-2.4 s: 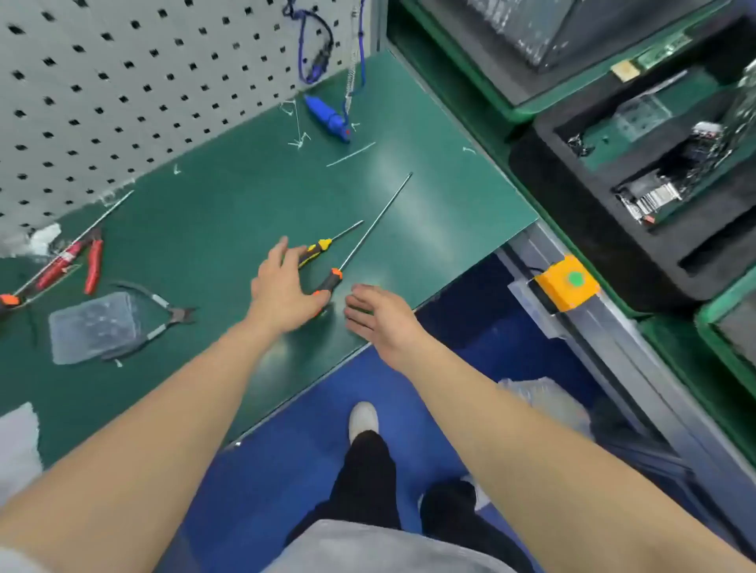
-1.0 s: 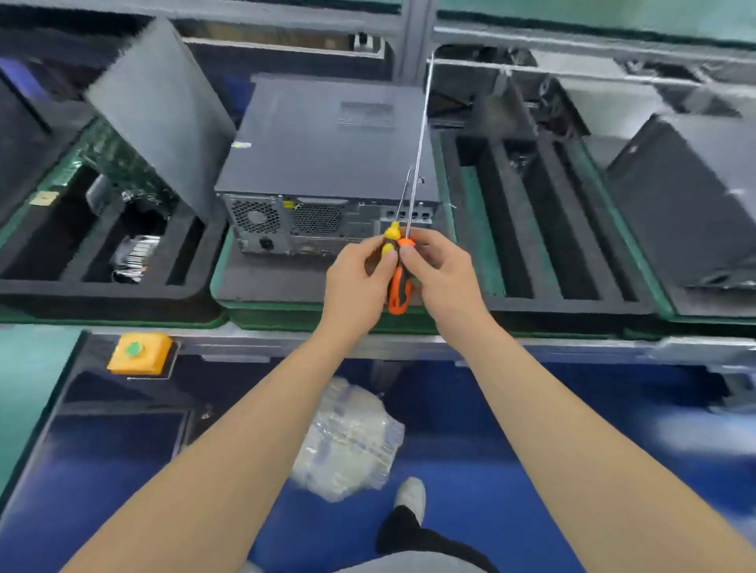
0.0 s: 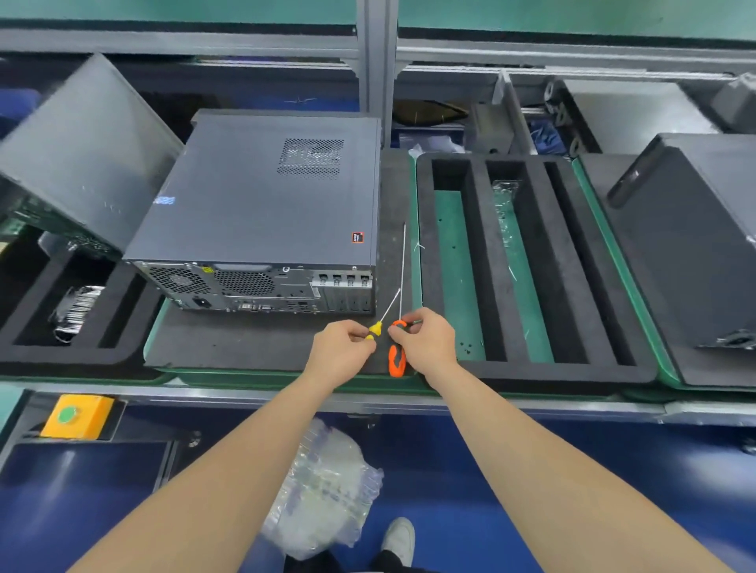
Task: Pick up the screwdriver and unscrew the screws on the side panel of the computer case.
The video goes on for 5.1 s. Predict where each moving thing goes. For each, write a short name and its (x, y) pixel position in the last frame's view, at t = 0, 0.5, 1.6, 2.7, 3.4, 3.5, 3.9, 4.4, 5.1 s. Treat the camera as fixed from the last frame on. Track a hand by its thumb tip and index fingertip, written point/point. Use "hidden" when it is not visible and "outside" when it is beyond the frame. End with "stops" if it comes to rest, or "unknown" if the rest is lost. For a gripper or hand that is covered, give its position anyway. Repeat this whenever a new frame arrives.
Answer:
yellow and black screwdriver: (376, 328) (380, 333) (356, 337) (345, 334) (358, 312) (360, 316) (362, 319) (349, 322) (350, 328)
long orange and black screwdriver: (400, 317) (400, 319) (377, 299) stops
left hand: (371, 341)/(371, 331) (383, 347)/(385, 331) (353, 288)/(367, 279) (358, 287)/(370, 283) (343, 256)/(349, 269) (337, 208)/(345, 215) (363, 235)/(384, 230) (347, 242)/(371, 232) (360, 282)/(364, 287)
right hand: (394, 326)/(405, 321) (416, 304)/(415, 318) (358, 323)/(337, 347) (347, 307)/(322, 336) (364, 295)/(340, 321) (367, 305)/(334, 322) (366, 306)/(355, 327) (347, 304)/(331, 332) (335, 311)/(343, 323)

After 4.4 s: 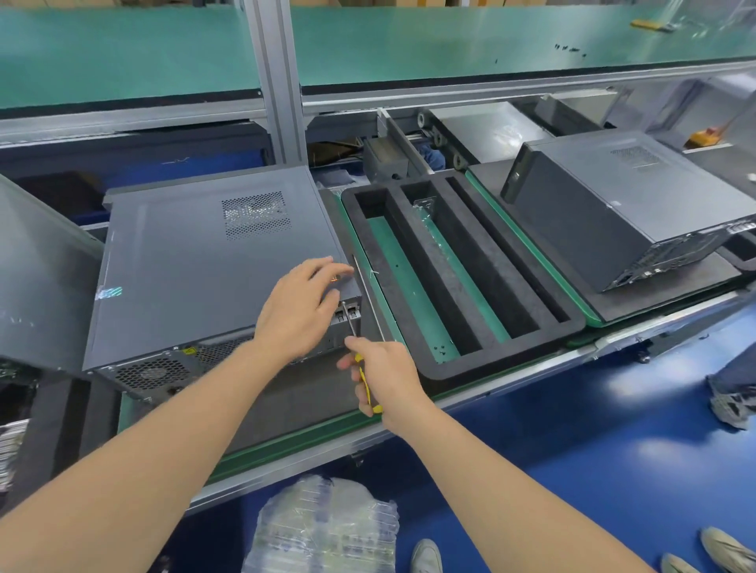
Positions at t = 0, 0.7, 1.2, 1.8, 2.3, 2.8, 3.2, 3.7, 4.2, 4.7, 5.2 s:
yellow and black screwdriver: (359, 357) (362, 362) (362, 361) (366, 354) (368, 361) (368, 352) (366, 365) (370, 350) (363, 364) (364, 372) (305, 402)
left hand: (332, 284)/(349, 270) (354, 318)/(356, 321) (354, 322)/(360, 318) (360, 317)/(362, 318) (352, 324)/(365, 314) (364, 318)/(364, 319) (352, 327)/(364, 315) (359, 316)/(361, 316) (351, 321)/(361, 310) (344, 318)/(348, 321) (231, 359)/(253, 351)
right hand: (351, 340)/(344, 372) (344, 350)/(352, 360) (360, 351)/(334, 381) (363, 365)/(374, 366) (367, 357)/(346, 373) (363, 365)/(378, 356) (362, 356)/(340, 371) (361, 367)/(374, 354) (358, 357)/(339, 370) (342, 373)/(357, 374) (293, 391)/(287, 413)

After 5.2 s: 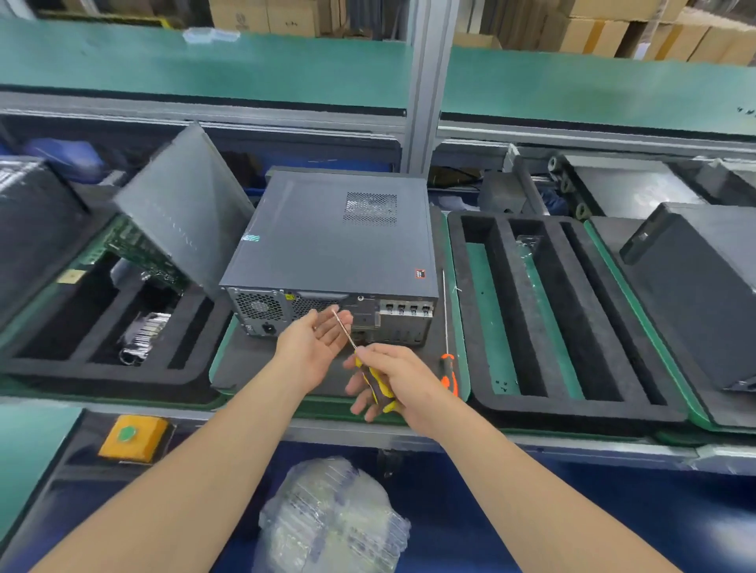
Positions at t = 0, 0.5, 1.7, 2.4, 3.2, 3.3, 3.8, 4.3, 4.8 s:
yellow and black screwdriver: (364, 366) (290, 353) (271, 339) (263, 343) stops
left hand: (318, 314)/(337, 312) (282, 301)/(297, 300) (283, 302)/(293, 307) (286, 307)/(296, 302) (287, 310)/(300, 301) (286, 309)/(298, 301) (280, 305)/(292, 304) (287, 308)/(295, 304) (280, 305)/(292, 302)
right hand: (357, 352)/(347, 369) (285, 334)/(276, 350) (265, 328)/(262, 339) (251, 342)/(239, 349) (251, 342)/(251, 349) (252, 345)/(243, 346) (228, 349)/(255, 350) (247, 336)/(236, 347) (235, 348)/(259, 343)

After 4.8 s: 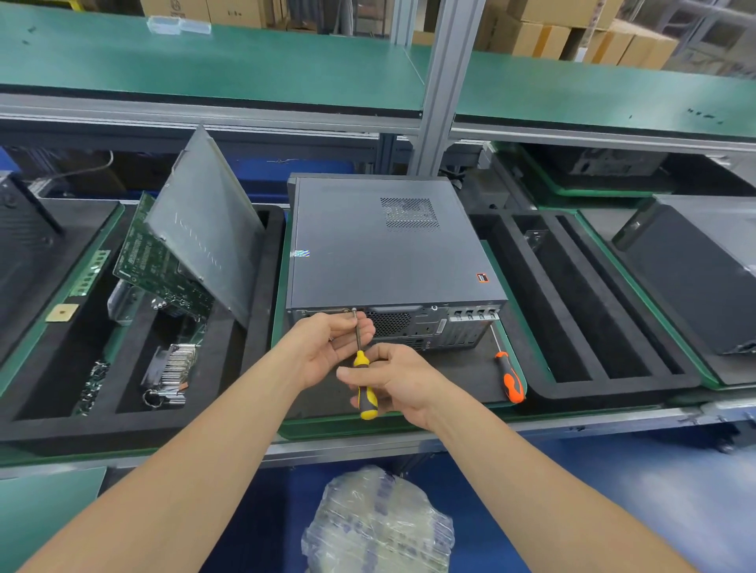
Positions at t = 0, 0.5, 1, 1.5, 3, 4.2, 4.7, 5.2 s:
yellow and black screwdriver: (363, 369) (363, 373) (368, 364) (373, 372) (595, 349) (494, 338) (514, 344) (514, 343)
left hand: (356, 324)/(365, 319) (360, 330)/(372, 319) (358, 311)/(366, 314) (356, 315)/(367, 316) (537, 359)/(556, 344) (467, 357)/(480, 351) (442, 365)/(460, 362) (435, 300)/(444, 301)
right hand: (336, 377)/(352, 368) (349, 363)/(333, 372) (330, 368)/(349, 364) (336, 382)/(355, 377) (570, 342)/(568, 351) (485, 328)/(492, 327) (507, 334)/(511, 333) (505, 318)/(514, 332)

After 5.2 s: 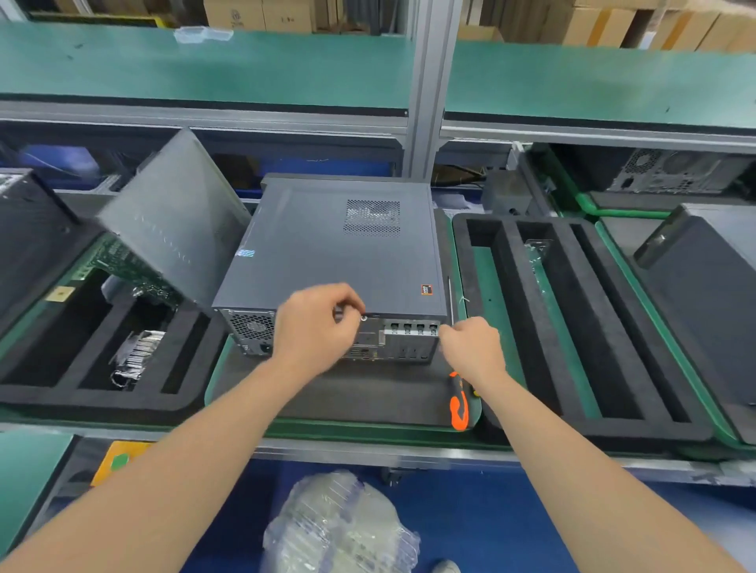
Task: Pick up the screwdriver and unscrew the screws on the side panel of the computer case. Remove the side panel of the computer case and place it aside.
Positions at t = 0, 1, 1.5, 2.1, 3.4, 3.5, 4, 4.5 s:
dark grey vented side panel: (338, 243) (333, 243) (332, 246) (404, 189) (713, 203) (700, 212) (676, 231) (641, 221)
left hand: (347, 310)/(359, 312) (324, 278)/(344, 259) (322, 281)/(343, 262) (368, 186)/(390, 186) outside/(706, 153) (751, 143)/(693, 164) (716, 193)/(677, 184) (631, 202)/(628, 193)
right hand: (450, 335)/(454, 351) (322, 300)/(319, 318) (318, 305)/(321, 317) (373, 197)/(381, 191) (726, 121)/(754, 134) (708, 137)/(733, 149) (689, 165)/(689, 187) (628, 189)/(627, 180)

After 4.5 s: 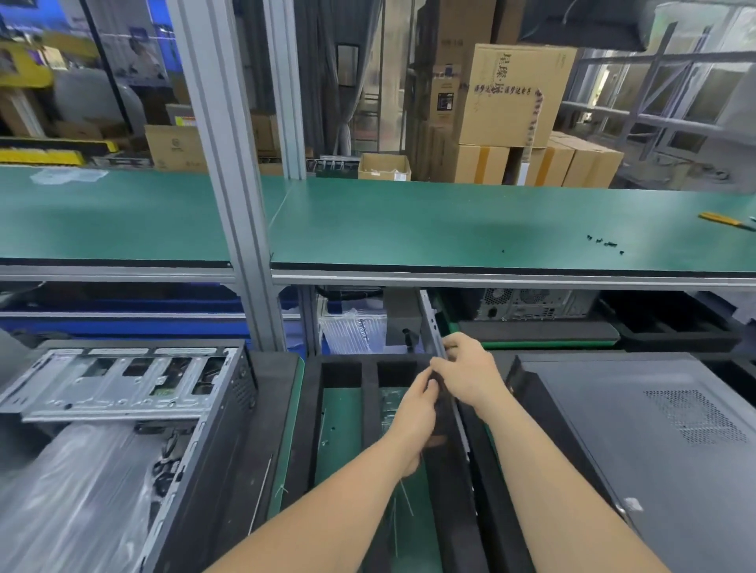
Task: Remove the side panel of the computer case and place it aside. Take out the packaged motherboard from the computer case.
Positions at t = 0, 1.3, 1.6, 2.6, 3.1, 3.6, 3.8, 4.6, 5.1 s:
dark grey vented side panel: (451, 396) (427, 430) (427, 430) (427, 430) (427, 430) (427, 430) hidden hidden hidden
clear plastic package: (80, 496) (80, 471) (66, 473) (44, 528) outside outside outside hidden hidden
left hand: (433, 376)/(437, 360) (46, 492)/(43, 462) (12, 486)/(35, 492) (12, 546)/(41, 444) outside outside outside unknown
right hand: (433, 357)/(436, 344) (15, 521)/(97, 505) (6, 529)/(136, 473) (81, 505)/(91, 450) outside/(18, 484) outside outside unknown

